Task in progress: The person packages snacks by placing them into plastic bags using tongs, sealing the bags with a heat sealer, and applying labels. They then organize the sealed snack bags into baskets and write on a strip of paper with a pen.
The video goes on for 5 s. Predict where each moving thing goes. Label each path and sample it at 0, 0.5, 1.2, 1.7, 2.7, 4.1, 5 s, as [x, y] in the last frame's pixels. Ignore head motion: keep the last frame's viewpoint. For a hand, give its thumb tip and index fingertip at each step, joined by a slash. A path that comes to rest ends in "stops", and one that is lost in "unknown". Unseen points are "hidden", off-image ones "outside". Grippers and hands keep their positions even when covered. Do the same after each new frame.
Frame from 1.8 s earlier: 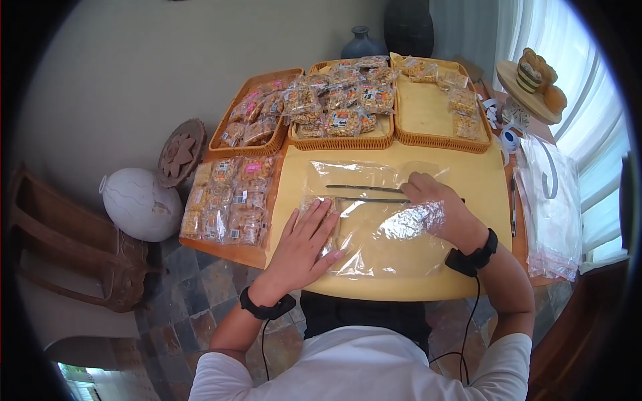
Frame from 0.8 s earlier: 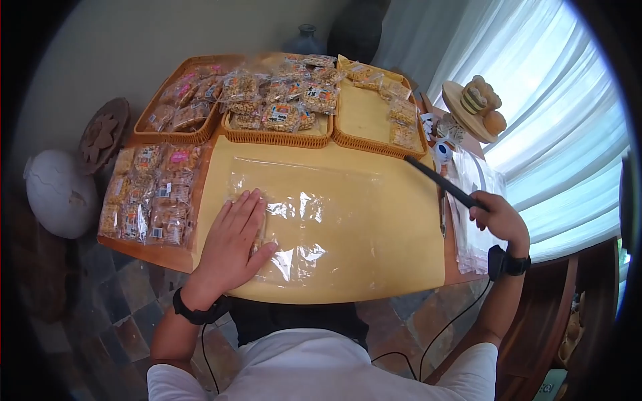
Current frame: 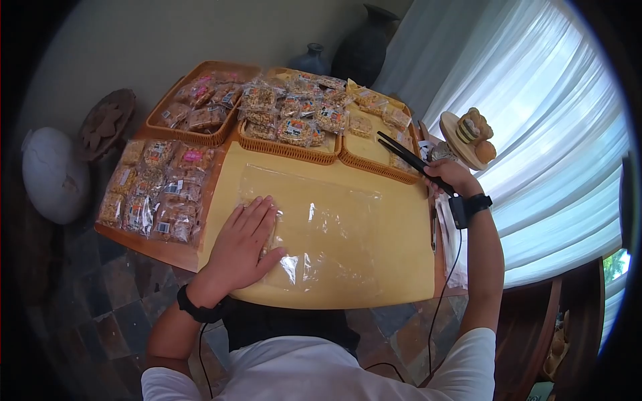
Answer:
black tongs: [413, 160] [390, 143] [435, 243] [410, 248] [344, 235] [337, 220] [316, 207]
plain yellow snack packet: [360, 125] [356, 123] [392, 211] [363, 219] [285, 200] [264, 191] [254, 184]
left hand: [281, 251]/[272, 208] [281, 252]/[272, 208] [280, 248]/[271, 205] [280, 249]/[272, 208] [262, 255]/[250, 212] [270, 270]/[267, 229] [270, 269]/[264, 227]
right hand: [426, 167]/[426, 175] [403, 151]/[404, 158] [448, 257]/[444, 262] [425, 263]/[418, 266] [365, 247]/[369, 262] [372, 236]/[368, 219] [351, 229]/[351, 214]

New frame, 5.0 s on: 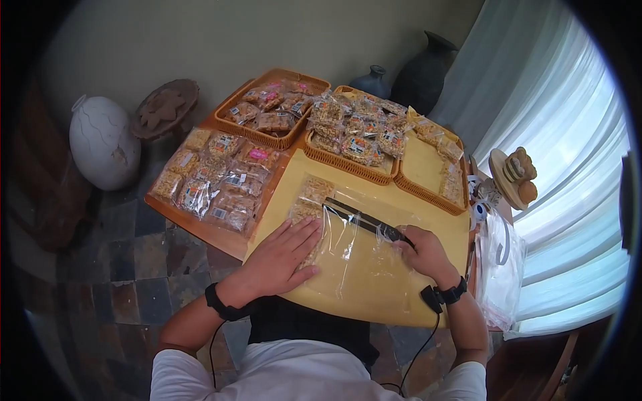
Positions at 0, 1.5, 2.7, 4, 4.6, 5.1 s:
black tongs: [368, 222] [377, 238] [407, 193] [453, 233] [442, 283] [435, 283]
clear plastic bag: [351, 244] [357, 227] [348, 215] [351, 218] [350, 219] [355, 223]
labeled grain snack packet: [392, 143] [392, 143] [392, 143] [439, 172] [407, 239] [393, 243]
left hand: [316, 270]/[319, 231] [329, 223]/[325, 189] [327, 186]/[326, 168] [328, 211]/[329, 172] [328, 201]/[326, 166] unknown
right hand: [396, 247]/[399, 234] [405, 252]/[408, 237] [421, 199]/[405, 206] [456, 251]/[450, 252] [455, 301]/[452, 307] [453, 297]/[451, 304]

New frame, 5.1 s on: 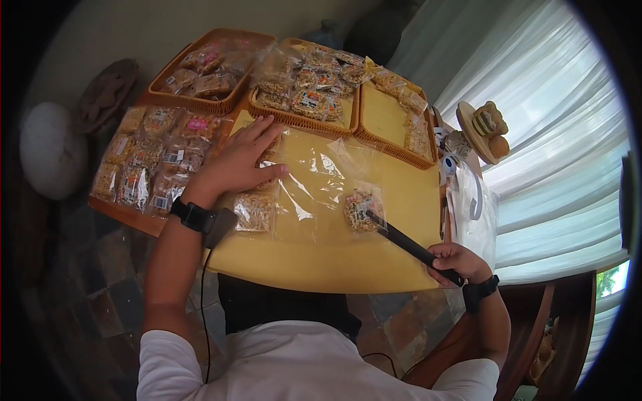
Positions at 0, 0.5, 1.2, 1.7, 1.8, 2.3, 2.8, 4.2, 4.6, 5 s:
black tongs: [411, 247] [389, 209] [379, 218] [371, 225] [371, 225] [353, 180] [356, 168] [395, 151] [354, 129] [398, 170]
labeled grain snack packet: [362, 210] [333, 205] [307, 218] [301, 222] [301, 229] stops
labeled grain snack packet: [315, 103] [315, 103] [315, 103] [315, 103] [315, 103] [315, 103] [315, 103] [315, 103] [311, 102] [362, 126]
right hand: [433, 261]/[431, 269] [419, 231]/[413, 224] [416, 227]/[409, 217] [405, 233]/[398, 222] [406, 233]/[398, 222] [381, 202]/[381, 184] [383, 190]/[385, 177] [418, 155]/[410, 175] [365, 133]/[371, 149] [413, 184]/[413, 197]

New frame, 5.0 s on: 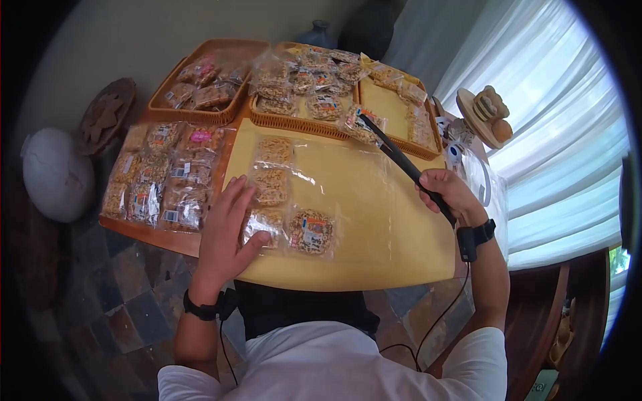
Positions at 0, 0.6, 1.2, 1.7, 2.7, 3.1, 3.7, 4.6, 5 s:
black tongs: [403, 163] [436, 226] [445, 222] [438, 216] [395, 211] [427, 231] [428, 226] [403, 216] [396, 209]
labeled grain snack packet: [364, 123] [410, 193] [420, 181] [418, 184] [347, 180] [392, 206] [377, 193] [334, 193] [332, 190]
left hand: [273, 236]/[252, 187] [279, 238]/[257, 189] [281, 239]/[257, 189] [281, 238]/[258, 189] [280, 238]/[257, 188] [282, 237]/[260, 188] [378, 272]/[386, 254] [390, 250]/[391, 246] [388, 253]/[388, 250]
right hand: [420, 176]/[421, 189] [450, 248]/[454, 256] [458, 241]/[458, 251] [454, 239]/[457, 250] [410, 222]/[416, 235] [446, 240]/[449, 248] [446, 237]/[445, 246] [422, 226]/[426, 239] [416, 217]/[416, 228]

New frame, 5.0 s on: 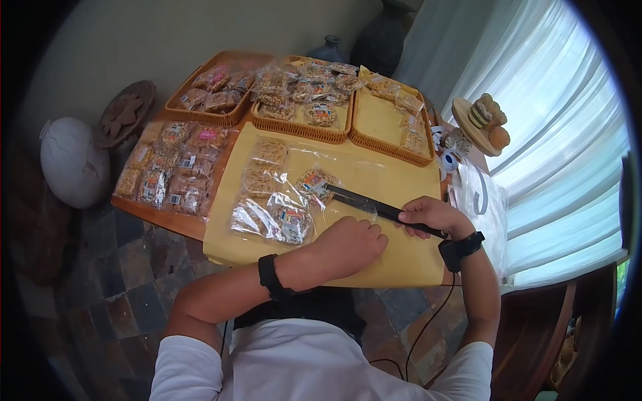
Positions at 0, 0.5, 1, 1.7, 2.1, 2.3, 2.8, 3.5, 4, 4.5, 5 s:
black tongs: [379, 209] [386, 208] [378, 217] [373, 195] [348, 189] [344, 186] [343, 188] [367, 175] [400, 117] [369, 110] [365, 128]
clear plastic bag: [311, 197] [309, 195] [308, 195] [307, 196] [308, 204] [309, 201] [299, 204] stops
labeled grain snack packet: [316, 185] [332, 173] [320, 180] [311, 178] [301, 191] [301, 189] [296, 194] stops
left hand: [366, 248]/[366, 245] [368, 249]/[367, 246] [368, 252]/[367, 248] [340, 255]/[347, 230] [299, 250]/[297, 208] [301, 245]/[300, 202] [310, 234]/[307, 194] [309, 235]/[306, 194] unknown
right hand: [399, 216]/[400, 228] [399, 215]/[400, 231] [404, 230]/[408, 239] [397, 210]/[401, 216] [376, 200]/[380, 204] [371, 198]/[374, 197] [373, 203]/[375, 194] [397, 191]/[399, 179] [420, 120]/[431, 139] [375, 110]/[388, 123] [376, 134]/[382, 143]

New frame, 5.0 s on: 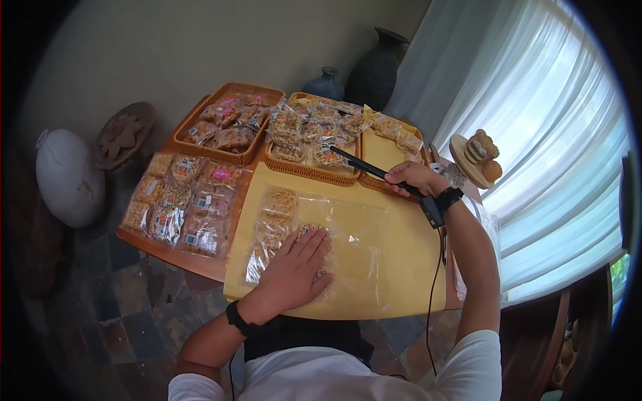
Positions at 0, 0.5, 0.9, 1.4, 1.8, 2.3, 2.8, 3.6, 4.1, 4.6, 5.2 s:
black tongs: [375, 171] [444, 241] [426, 261] [421, 280] [404, 272] [371, 247] [371, 227] [372, 228] [370, 234] [373, 220] [399, 232]
clear plastic bag: [321, 246] [321, 246] [321, 246] [324, 246] [317, 245] [321, 246] [324, 247] [334, 245] [336, 245] [337, 238] [330, 233]
labeled grain snack packet: [332, 154] [409, 211] [392, 240] [380, 256] [357, 249] [315, 209] [318, 210] [323, 201] stops
right hand: [385, 178]/[390, 186] [455, 252]/[457, 261] [441, 275]/[444, 282] [432, 289]/[431, 297] [417, 280]/[416, 289] [380, 250]/[381, 263] [391, 243]/[394, 231] [398, 240]/[401, 229] [394, 246]/[397, 237] [394, 237]/[398, 224] [418, 249]/[421, 238]

